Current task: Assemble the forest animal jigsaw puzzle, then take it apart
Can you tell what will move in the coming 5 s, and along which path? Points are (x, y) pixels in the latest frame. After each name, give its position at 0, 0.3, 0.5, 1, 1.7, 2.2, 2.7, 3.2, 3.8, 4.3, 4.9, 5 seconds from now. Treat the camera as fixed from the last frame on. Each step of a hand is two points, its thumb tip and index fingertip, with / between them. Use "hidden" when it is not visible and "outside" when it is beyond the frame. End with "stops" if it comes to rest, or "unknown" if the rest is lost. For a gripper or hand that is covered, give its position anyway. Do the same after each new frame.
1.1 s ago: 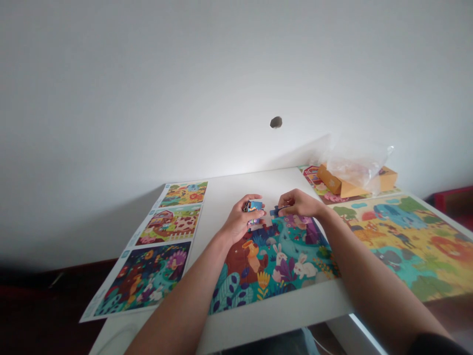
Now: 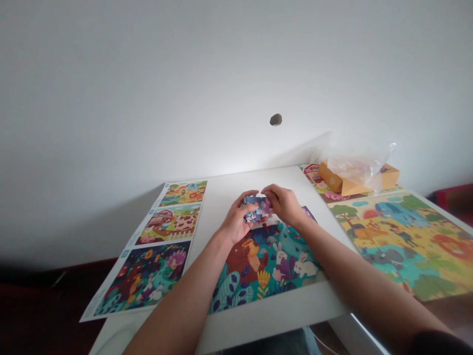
stack of puzzle pieces: (255, 208) (253, 208) (251, 207) (229, 196) (224, 196) (233, 200) (242, 202) (242, 200) (243, 202) (248, 206) (243, 204) (242, 202)
left hand: (259, 206)/(256, 193) (256, 206)/(253, 194) (258, 206)/(255, 194) (232, 196)/(226, 183) (225, 195)/(218, 180) (239, 196)/(234, 186) (247, 204)/(246, 191) (247, 205)/(245, 193) (252, 206)/(248, 196) (249, 198)/(250, 195) (242, 192)/(244, 190) (238, 189)/(243, 190)
right hand: (268, 192)/(262, 194) (266, 198)/(261, 197) (263, 201)/(262, 194) (245, 226)/(248, 207) (240, 242)/(236, 233) (243, 231)/(238, 221) (252, 206)/(254, 197) (255, 203)/(253, 204) (259, 203)/(259, 200) (260, 203)/(253, 195) (268, 235)/(266, 212) (271, 242)/(266, 217)

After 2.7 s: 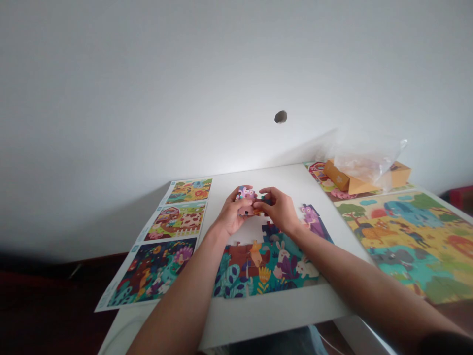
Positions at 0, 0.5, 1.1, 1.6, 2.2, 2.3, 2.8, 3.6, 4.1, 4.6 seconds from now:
forest animal jigsaw puzzle: (275, 258) (275, 258) (275, 258) (275, 258) (275, 258) (275, 258) (279, 262) (281, 255) (282, 242) (282, 242)
left hand: (252, 202)/(251, 189) (252, 203)/(250, 191) (257, 204)/(253, 194) (254, 196)/(254, 193) (247, 190)/(249, 188) (242, 187)/(248, 188) (241, 188)/(245, 187) (245, 189)/(248, 188) (242, 189)/(245, 187) (240, 189)/(242, 188)
right hand: (256, 204)/(258, 195) (260, 201)/(257, 202) (264, 201)/(263, 198) (264, 201)/(258, 193) (272, 232)/(271, 210) (276, 240)/(270, 215) (277, 236)/(267, 223) (276, 228)/(276, 228) (273, 223)/(268, 221) (264, 216)/(259, 210)

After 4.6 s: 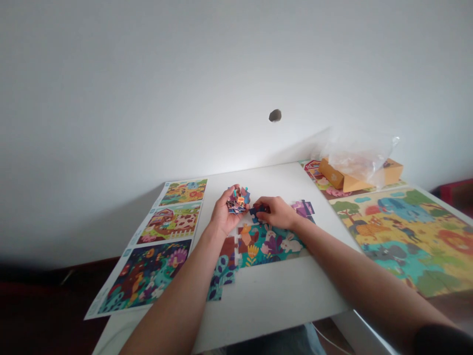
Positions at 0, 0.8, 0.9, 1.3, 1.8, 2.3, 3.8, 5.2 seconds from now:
stack of puzzle pieces: (238, 200) (250, 201) (252, 203) (251, 204) (268, 188) (338, 165) (285, 189) (262, 201)
clear plastic bag: (361, 158) (361, 158) (361, 158) (361, 158) (361, 158) (353, 152) (246, 194) (266, 217)
left hand: (235, 189)/(238, 187) (258, 209)/(249, 185) (257, 213)/(250, 189) (258, 214)/(252, 186) (253, 204)/(243, 182) (247, 195)/(245, 184) unknown
right hand: (260, 216)/(255, 210) (257, 210)/(252, 196) (258, 212)/(253, 200) (255, 220)/(248, 191) (264, 196)/(267, 183) (331, 172)/(342, 162) (280, 189)/(277, 186) (254, 202)/(255, 191)

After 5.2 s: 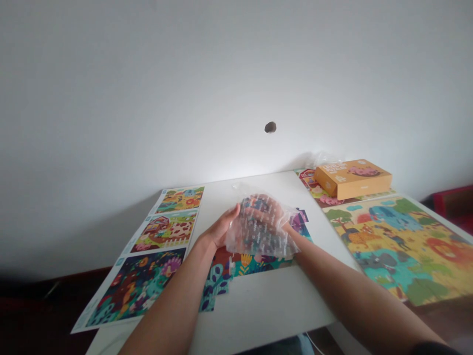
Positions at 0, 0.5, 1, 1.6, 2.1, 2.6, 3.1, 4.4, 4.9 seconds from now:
stack of puzzle pieces: (256, 209) (245, 215) (234, 216) (242, 191) (242, 194) (237, 188) stops
clear plastic bag: (260, 225) (258, 219) (251, 216) (249, 195) (251, 191) (243, 189) (239, 190) stops
forest animal jigsaw puzzle: (268, 256) (268, 256) (268, 256) (268, 256) (268, 256) (269, 252) (277, 262) (274, 259) (274, 259)
stack of puzzle pieces: hidden hidden hidden hidden hidden hidden (254, 229) (252, 215) (250, 210)
left hand: (241, 204)/(256, 207) (245, 209)/(250, 213) (232, 207)/(235, 209) (226, 198)/(219, 186) (250, 222)/(250, 200) (229, 212)/(234, 192) (262, 244)/(260, 230) (256, 218)/(253, 221) (253, 214)/(249, 210)

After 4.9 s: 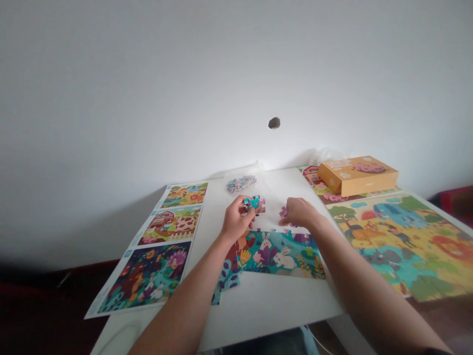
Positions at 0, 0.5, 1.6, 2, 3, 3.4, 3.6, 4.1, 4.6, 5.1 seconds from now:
stack of puzzle pieces: (253, 205) (244, 198) (217, 191) (217, 191) (243, 200) (242, 201) (243, 202) (234, 200) (205, 197) (208, 198)
left hand: (256, 210)/(253, 205) (249, 202)/(243, 200) (220, 195)/(217, 194) (222, 194)/(216, 195) (250, 206)/(246, 198) (248, 206)/(243, 204) (249, 206)/(245, 203) (235, 195)/(236, 197) (200, 189)/(206, 190) (203, 189)/(209, 192)
right hand: (282, 225)/(287, 218) (270, 213)/(275, 204) (227, 285)/(221, 238) (233, 247)/(236, 239) (265, 193)/(261, 199) (268, 192)/(265, 201) (265, 193)/(264, 201) (248, 209)/(246, 203) (228, 277)/(216, 264) (234, 275)/(216, 258)

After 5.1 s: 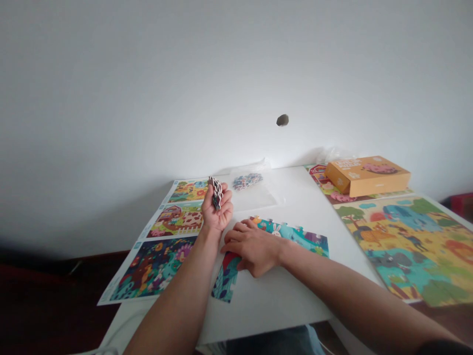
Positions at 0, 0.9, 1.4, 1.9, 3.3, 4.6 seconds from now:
stack of puzzle pieces: (216, 193) (219, 192) (232, 192) (236, 195) (242, 194) (238, 200)
red and teal puzzle section: (225, 277) (234, 240) (255, 199) (259, 200) (260, 202) hidden
left hand: (211, 184)/(217, 187) (216, 184)/(220, 187) (234, 185)/(233, 185) (247, 192)/(243, 191) (251, 194)/(243, 185) (243, 191)/(240, 188)
right hand: (240, 270)/(223, 253) (241, 240)/(240, 233) (259, 202)/(263, 200) (264, 196)/(268, 196) (262, 195)/(263, 195) (255, 208)/(257, 206)

